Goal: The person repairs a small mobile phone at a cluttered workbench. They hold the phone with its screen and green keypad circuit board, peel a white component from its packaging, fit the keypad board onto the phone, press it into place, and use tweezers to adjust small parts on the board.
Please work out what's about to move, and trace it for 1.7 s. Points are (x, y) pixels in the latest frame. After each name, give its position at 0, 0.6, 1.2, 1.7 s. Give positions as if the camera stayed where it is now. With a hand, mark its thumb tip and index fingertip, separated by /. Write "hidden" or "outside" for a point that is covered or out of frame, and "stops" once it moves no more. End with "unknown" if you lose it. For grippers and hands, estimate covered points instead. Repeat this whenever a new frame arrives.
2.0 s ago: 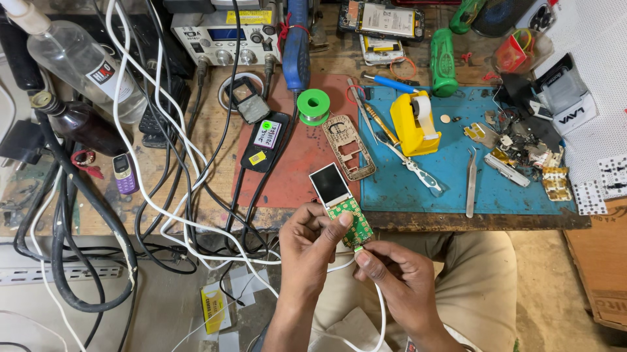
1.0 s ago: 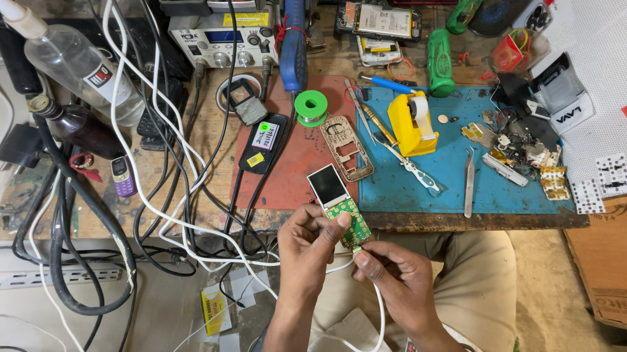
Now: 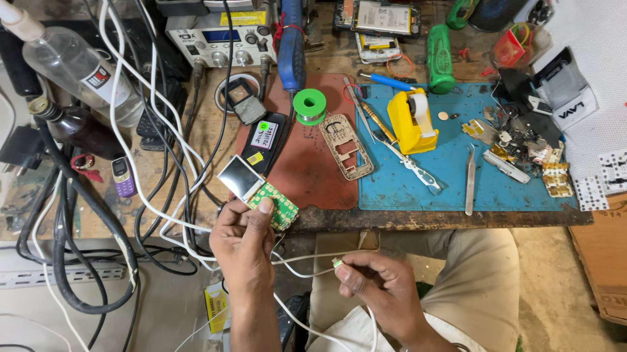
green phone circuit board with screen: (259, 193) (244, 201) (231, 204) (204, 195)
white charging cable: (372, 321) (284, 307) (253, 269) (253, 269)
left hand: (261, 206)/(256, 205) (243, 217)/(242, 213) (222, 218)/(232, 203) (189, 208)/(200, 197)
right hand: (347, 272)/(341, 268) (270, 274)/(274, 257) (247, 222)/(244, 210) (242, 193)/(238, 189)

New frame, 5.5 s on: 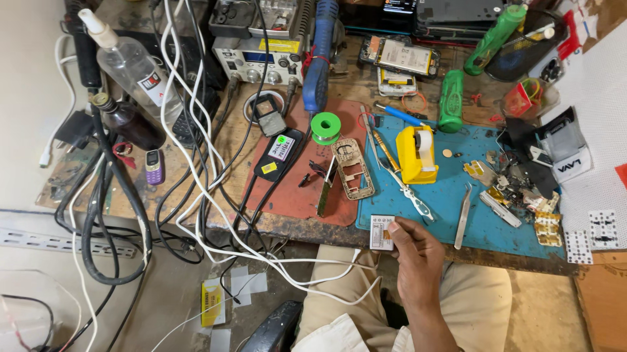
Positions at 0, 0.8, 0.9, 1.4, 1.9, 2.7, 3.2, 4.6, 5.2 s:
LAVA battery packet: hidden (374, 310) (375, 312) (376, 300) (362, 286) (364, 292) (362, 291) (370, 300) (362, 299)
right hand: (398, 226)/(392, 219) (390, 297)/(394, 278) (387, 299)/(391, 283) (379, 302)/(391, 288) (366, 308)/(372, 285) (374, 305)/(380, 293) (369, 307)/(372, 291) (386, 305)/(400, 302) (385, 309)/(393, 308)

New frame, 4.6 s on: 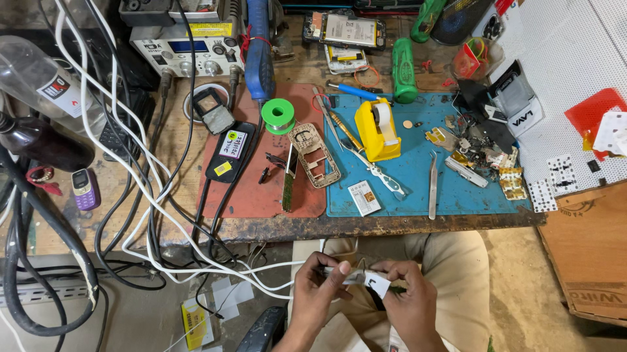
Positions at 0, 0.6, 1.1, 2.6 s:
LAVA battery packet: (361, 281) (352, 281) (340, 289) (364, 295)
left hand: (342, 267)/(337, 271) (328, 258)/(330, 266) (331, 260)/(326, 269) (355, 310)/(362, 267)
right hand: (377, 282)/(392, 276) (378, 286)/(386, 283) (355, 302)/(346, 278) (369, 297)/(359, 292)

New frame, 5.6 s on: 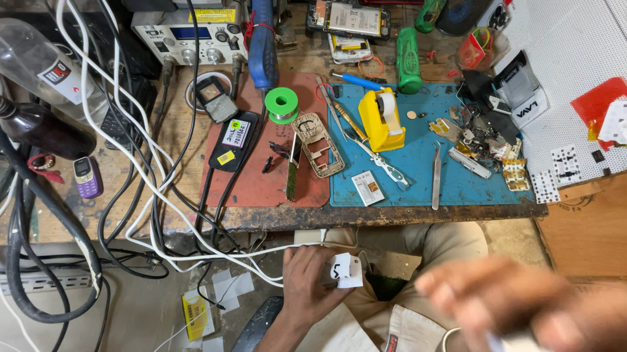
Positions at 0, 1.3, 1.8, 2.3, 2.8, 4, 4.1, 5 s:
white phone battery: (367, 188) (361, 232) (354, 274) hidden hidden hidden hidden hidden
LAVA battery packet: (342, 271) (324, 268) (335, 277) (328, 272) (342, 272) (340, 272) (339, 272) (335, 263)
black phone battery: (514, 343) (403, 236) (388, 277) (381, 277) (386, 273) (382, 270) stops
left hand: (354, 283)/(336, 254) (346, 271)/(315, 253) (357, 295)/(338, 258) (353, 287)/(325, 250) (336, 264)/(338, 261) (335, 266)/(336, 263) (344, 275)/(342, 265) (320, 260)/(327, 259)
right hand: outside/(538, 331) (371, 234)/(380, 213) (374, 281)/(360, 275) (354, 293)/(357, 261) (362, 269)/(365, 259) (356, 270)/(356, 261) (357, 271)/(360, 262) (353, 276)/(359, 266)

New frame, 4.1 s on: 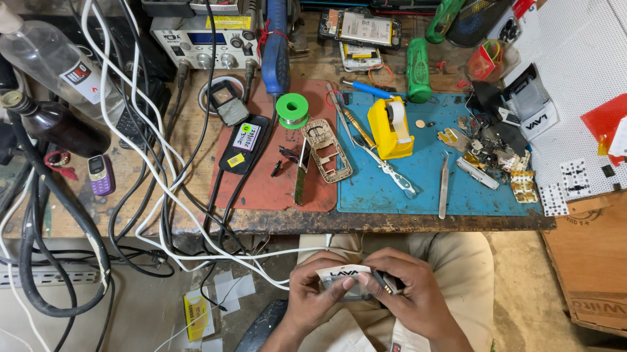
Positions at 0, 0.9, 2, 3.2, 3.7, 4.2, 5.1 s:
green phone circuit board with screen: (302, 171) (302, 171) (302, 171) (302, 171) (302, 169) (285, 161) (301, 162)
LAVA battery packet: (345, 281) (341, 270) (453, 145) stops
black phone battery: (388, 282) (386, 280) (435, 219) (406, 201) (405, 207) stops
left hand: (350, 284)/(348, 274) (326, 267)/(333, 267) (336, 260)/(345, 252) (324, 237)/(317, 227) (311, 174)/(302, 163) (308, 182)/(297, 168) (308, 174)/(299, 153)
right hand: (362, 280)/(366, 272) (358, 285)/(365, 275) (409, 202)/(417, 203) (406, 207)/(412, 188) (405, 214)/(409, 196) stops

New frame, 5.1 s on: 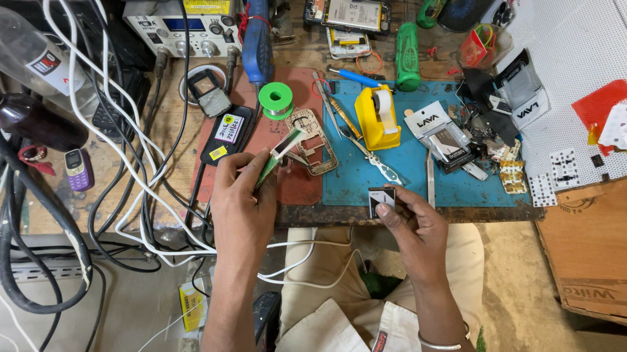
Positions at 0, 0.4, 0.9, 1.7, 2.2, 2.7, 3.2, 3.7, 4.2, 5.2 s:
green phone circuit board with screen: (277, 156) (274, 173) (284, 172) (300, 175) (296, 179) (299, 188) (292, 202) (284, 206) (298, 213) (323, 264)
black phone battery: (381, 201) (381, 202) (366, 208) (312, 196) (306, 195) (309, 200) (300, 211) (291, 212) hidden hidden
left hand: (276, 170)/(266, 149) (282, 180)/(269, 174) (280, 179)/(286, 181) (296, 195)/(309, 193) (293, 204)/(291, 173) (302, 219)/(295, 172) (295, 229)/(289, 182) (285, 234)/(283, 190) (288, 206)/(292, 186) (311, 286)/(307, 253)
right hand: (382, 209)/(387, 188) (382, 210)/(387, 188) (372, 213)/(380, 188) (316, 200)/(320, 183) (303, 219)/(310, 187) (308, 228)/(314, 199) (302, 237)/(307, 209) (298, 241)/(298, 214) (315, 230)/(314, 215) (319, 281)/(330, 252)

